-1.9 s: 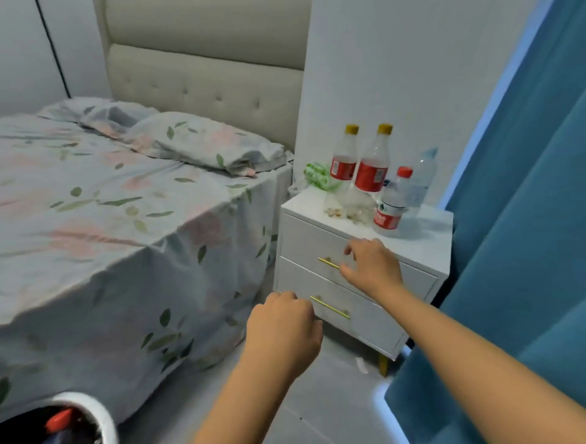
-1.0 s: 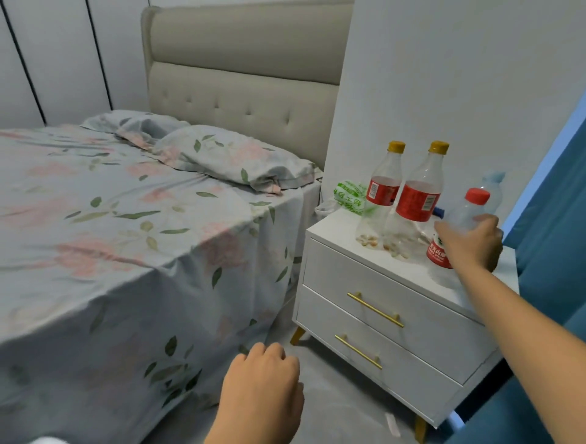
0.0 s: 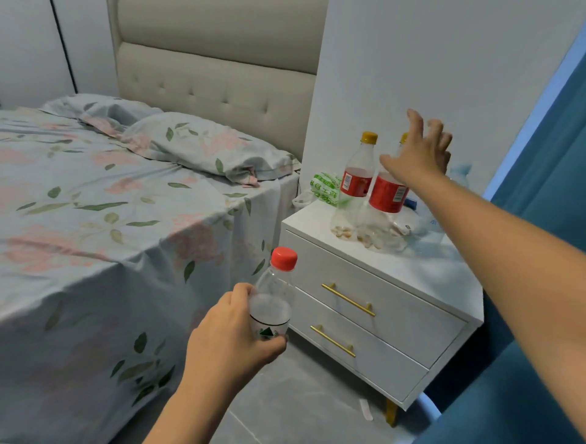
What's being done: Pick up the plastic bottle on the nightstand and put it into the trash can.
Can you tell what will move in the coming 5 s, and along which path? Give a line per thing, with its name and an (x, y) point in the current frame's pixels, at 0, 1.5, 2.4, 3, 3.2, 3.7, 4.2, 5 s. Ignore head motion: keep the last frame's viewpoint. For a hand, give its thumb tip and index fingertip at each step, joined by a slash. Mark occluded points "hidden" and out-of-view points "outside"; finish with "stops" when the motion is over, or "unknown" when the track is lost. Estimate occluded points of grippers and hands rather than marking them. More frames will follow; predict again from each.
yellow-capped cola bottle: (387, 195) hidden outside outside stops
yellow-capped cola bottle with scraps inside: (355, 186) (355, 186) (355, 186) (355, 186) (355, 186) (355, 186) (355, 186) (274, 238)

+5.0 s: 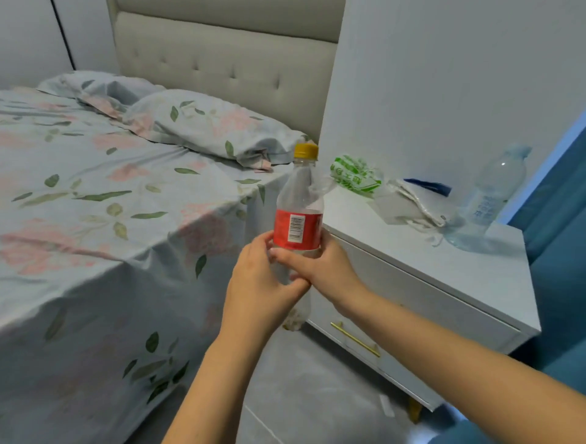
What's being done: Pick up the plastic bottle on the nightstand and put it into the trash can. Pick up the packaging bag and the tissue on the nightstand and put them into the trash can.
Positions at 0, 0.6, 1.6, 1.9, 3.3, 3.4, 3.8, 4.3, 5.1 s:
yellow-capped cola bottle with scraps inside: (298, 234) (346, 246) (194, 278) outside outside outside outside hidden hidden
pale blue water bottle: (486, 200) (486, 200) (263, 281) outside outside outside outside outside outside
left hand: (307, 275)/(280, 230) (386, 279)/(347, 246) (229, 304)/(185, 260) outside outside outside outside (176, 352)/(171, 347) (381, 227)/(374, 220)
right hand: (270, 256)/(285, 233) (461, 182)/(549, 168) (232, 274)/(270, 244) outside outside outside outside (255, 320)/(274, 307) (423, 218)/(446, 199)

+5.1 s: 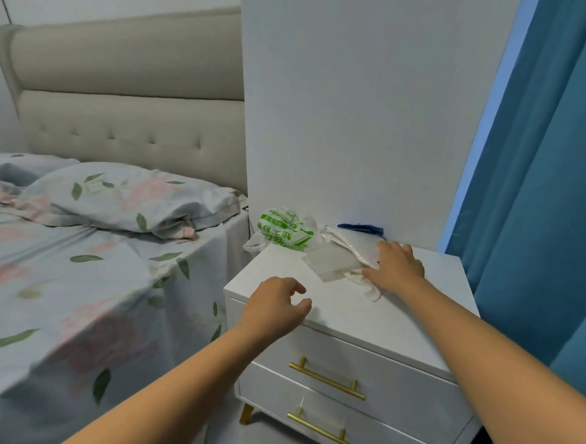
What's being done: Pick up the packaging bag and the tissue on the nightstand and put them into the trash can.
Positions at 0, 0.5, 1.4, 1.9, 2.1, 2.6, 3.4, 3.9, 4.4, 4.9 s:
white padded mailer bag: (353, 245) (336, 244) (235, 314) (225, 321) (199, 340) hidden hidden hidden hidden hidden
small translucent packaging bag: (328, 264) (328, 264) (318, 278) (310, 250) (275, 276) outside hidden hidden hidden hidden
left hand: (310, 296)/(305, 286) (329, 237)/(321, 262) (242, 313)/(236, 307) (227, 318)/(226, 313) (198, 339)/(198, 331) unknown
right hand: (361, 268)/(380, 242) (357, 254)/(357, 252) (320, 286)/(308, 257) (292, 255)/(318, 244) (255, 268)/(262, 266) outside unknown

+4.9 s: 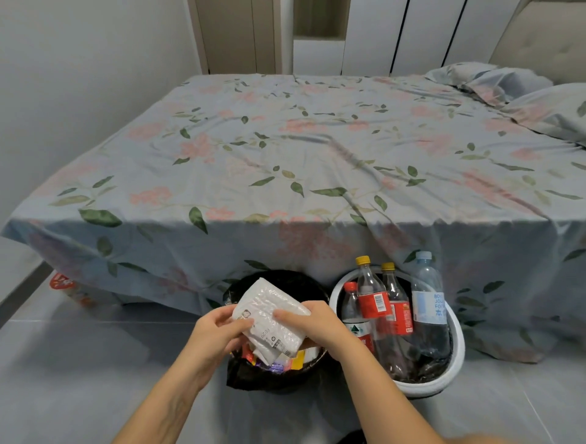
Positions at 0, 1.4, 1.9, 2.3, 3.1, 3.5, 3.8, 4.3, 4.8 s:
crumpled white tissue: outside outside outside outside outside outside outside outside (504, 243)
blue snack wrapper: outside outside outside outside outside outside outside outside (560, 263)
left hand: (253, 323)/(249, 310) outside outside outside outside outside outside outside (483, 258)/(470, 249)
right hand: (272, 314)/(279, 321) outside outside outside outside outside outside outside (565, 258)/(563, 266)

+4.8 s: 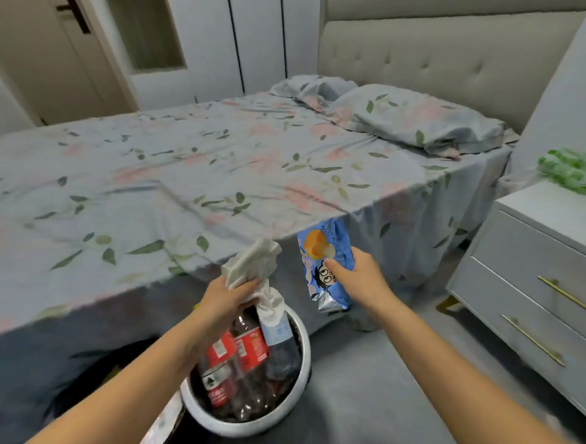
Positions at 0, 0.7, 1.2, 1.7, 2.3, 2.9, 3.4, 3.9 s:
crumpled white tissue: (256, 275) (65, 413) outside outside hidden hidden hidden hidden
blue snack wrapper: (327, 265) (143, 395) (142, 375) (138, 392) stops
green-printed white plastic bag: (563, 170) (563, 170) (563, 170) (563, 170) (563, 170) (563, 170) (468, 192) (313, 251)
left hand: (265, 284)/(260, 276) (98, 414)/(105, 408) (93, 408)/(99, 405) (60, 408)/(69, 411) (401, 260)/(384, 266) (503, 228)/(494, 230) (456, 220)/(443, 208) (335, 249)/(320, 235)
right hand: (327, 260)/(332, 266) (144, 387)/(141, 393) (140, 374)/(141, 380) (137, 385)/(154, 379) (515, 222)/(508, 220) (558, 192)/outside (488, 201)/(488, 193) (324, 245)/(316, 246)

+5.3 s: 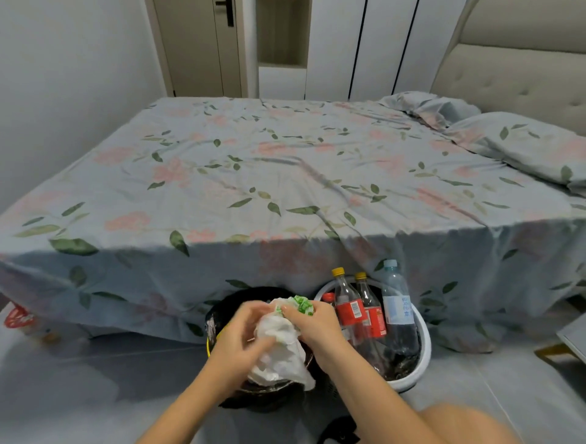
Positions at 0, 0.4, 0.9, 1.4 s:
green-printed white plastic bag: (282, 341) (273, 324) (260, 350) (279, 341)
left hand: (278, 337)/(277, 310) (271, 324)/(273, 314) (262, 337)/(265, 327) (271, 365)/(271, 336)
right hand: (280, 308)/(279, 312) (285, 311)/(285, 298) (291, 355)/(294, 343) (309, 321)/(308, 309)

